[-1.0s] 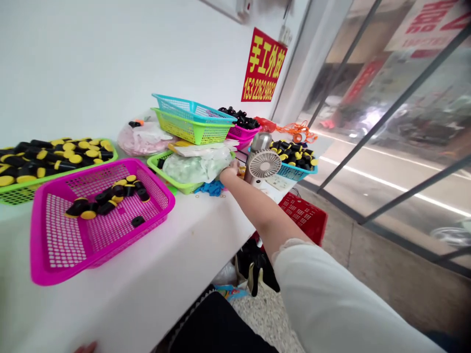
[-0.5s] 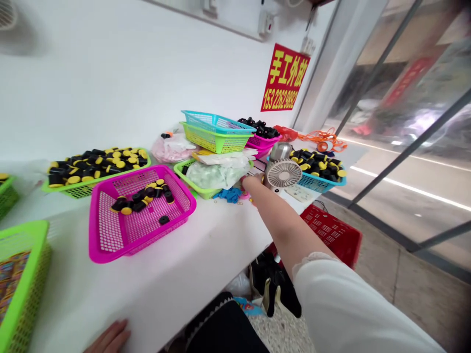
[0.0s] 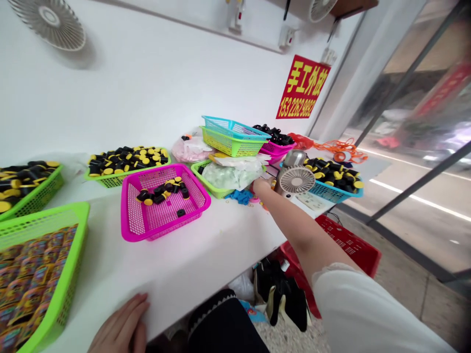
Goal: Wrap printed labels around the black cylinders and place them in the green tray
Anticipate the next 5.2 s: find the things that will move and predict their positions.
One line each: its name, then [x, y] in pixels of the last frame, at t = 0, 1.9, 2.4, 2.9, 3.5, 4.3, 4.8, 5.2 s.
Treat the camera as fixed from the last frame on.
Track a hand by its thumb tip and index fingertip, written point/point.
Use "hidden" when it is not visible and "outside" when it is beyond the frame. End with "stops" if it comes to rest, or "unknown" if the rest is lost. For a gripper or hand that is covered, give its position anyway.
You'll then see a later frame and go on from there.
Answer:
small stack of yellow printed labels: hidden [180, 279] [182, 278] [175, 282] [179, 300] outside outside outside
left hand: [141, 323]/[146, 305] [176, 289]/[179, 271] [174, 290]/[179, 272] [182, 292]/[170, 267] [181, 314]/[181, 296] outside outside/[174, 313] outside/[162, 300]

